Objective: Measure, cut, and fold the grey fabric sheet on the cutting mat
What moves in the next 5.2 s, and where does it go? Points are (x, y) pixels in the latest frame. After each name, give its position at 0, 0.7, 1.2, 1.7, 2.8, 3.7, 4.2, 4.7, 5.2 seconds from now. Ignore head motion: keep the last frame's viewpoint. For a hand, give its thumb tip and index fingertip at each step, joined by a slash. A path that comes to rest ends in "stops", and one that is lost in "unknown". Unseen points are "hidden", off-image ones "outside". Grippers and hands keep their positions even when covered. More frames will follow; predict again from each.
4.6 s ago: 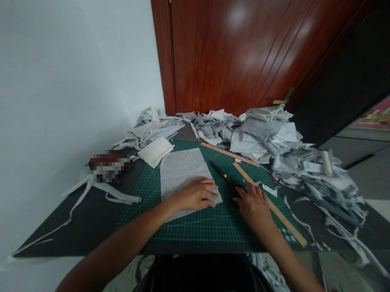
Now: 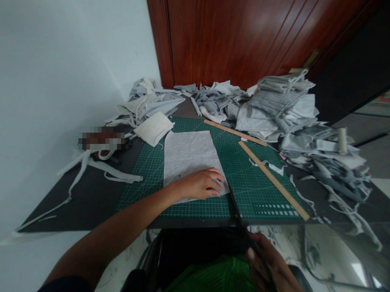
grey fabric sheet: (193, 162) (193, 162) (193, 162) (193, 162) (193, 162) (193, 162) (193, 162) (192, 164) (194, 176)
black scissors: hidden hidden (266, 217) (242, 217) (238, 213) (237, 207) (237, 209) (260, 209) (244, 208)
left hand: (221, 196)/(222, 197) (221, 196)/(222, 198) (221, 194)/(225, 179) (218, 186)/(221, 171) (219, 188)/(221, 169) unknown

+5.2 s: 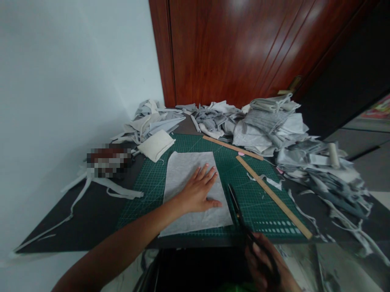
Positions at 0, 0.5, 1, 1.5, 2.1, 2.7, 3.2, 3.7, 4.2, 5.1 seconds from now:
grey fabric sheet: (194, 191) (194, 192) (193, 192) (191, 192) (192, 193) (192, 193) (192, 193) (198, 197) (200, 198) (205, 201)
black scissors: (243, 225) (253, 211) (248, 176) (236, 167) (238, 171) (238, 171) (238, 171) (238, 171) (227, 156) (280, 164)
small white fabric scrap: (274, 183) (274, 183) (274, 183) (274, 183) (304, 174) hidden hidden hidden hidden hidden
thin grey fabric strip: (304, 213) (304, 213) (304, 213) (304, 213) (304, 213) (304, 213) (304, 213) (330, 232) (329, 223) hidden
left hand: (223, 208)/(218, 176) (221, 209)/(217, 179) (216, 205)/(217, 181) (207, 188)/(210, 175) (208, 187)/(211, 175) (207, 186)/(211, 174) (208, 185)/(211, 173) (213, 190)/(213, 175) (200, 177)/(197, 164) (195, 165)/(193, 153)
right hand: (254, 240)/(248, 238) (260, 223)/(259, 221) (249, 184)/(249, 181) (242, 178)/(239, 175) (302, 178)/(297, 173) (271, 206)/(256, 199) (311, 204)/(306, 196) (319, 192)/(318, 187) (226, 163)/(227, 163) (253, 152)/(256, 147)

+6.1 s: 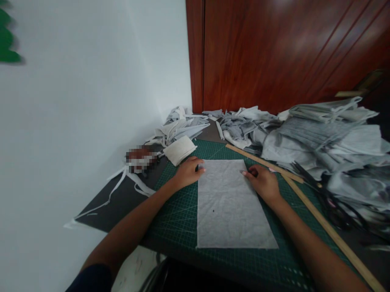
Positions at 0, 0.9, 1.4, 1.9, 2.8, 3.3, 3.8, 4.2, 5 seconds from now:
grey fabric sheet: (229, 203) (231, 200) (231, 200) (231, 200) (236, 192) (235, 192) (235, 184) (230, 187) (230, 178)
left hand: (203, 169)/(204, 163) (208, 173)/(210, 167) (203, 179)/(207, 168) (202, 191)/(210, 171) (215, 184)/(219, 172) (212, 178)/(210, 178) (203, 157)/(199, 163) (206, 163)/(202, 151) (212, 179)/(209, 184)
right hand: (245, 170)/(249, 171) (222, 205)/(218, 212) (272, 238)/(274, 247) unknown

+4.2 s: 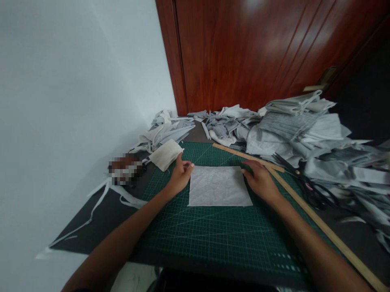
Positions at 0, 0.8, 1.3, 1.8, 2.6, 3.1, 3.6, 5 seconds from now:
grey fabric sheet: (219, 186) (218, 177) (224, 196) (224, 196) (221, 190) (221, 189) (226, 192) (227, 187)
left hand: (193, 165)/(189, 154) (200, 181)/(199, 185) (203, 183)/(198, 181) (202, 181)/(200, 180) (199, 177)/(199, 177) (200, 176)/(198, 178) (203, 177)/(201, 178) (198, 169)/(198, 174)
right hand: (239, 170)/(238, 165) (233, 180)/(230, 181) (237, 182)/(238, 171) (246, 185)/(248, 186) (238, 179)/(241, 178) (237, 171)/(240, 174) (243, 178)/(246, 179) (243, 167)/(249, 171)

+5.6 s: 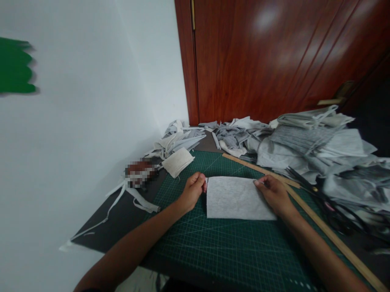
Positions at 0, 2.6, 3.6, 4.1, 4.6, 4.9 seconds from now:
grey fabric sheet: (236, 198) (227, 211) (225, 217) stops
black scissors: (322, 200) (309, 197) (248, 211) (241, 212) stops
left hand: (205, 173)/(204, 186) (216, 182)/(213, 183) (221, 191)/(221, 197) (223, 194)/(222, 200) stops
right hand: (254, 180)/(258, 185) (304, 193)/(304, 192) (247, 243)/(241, 203) (240, 244)/(235, 203) stops

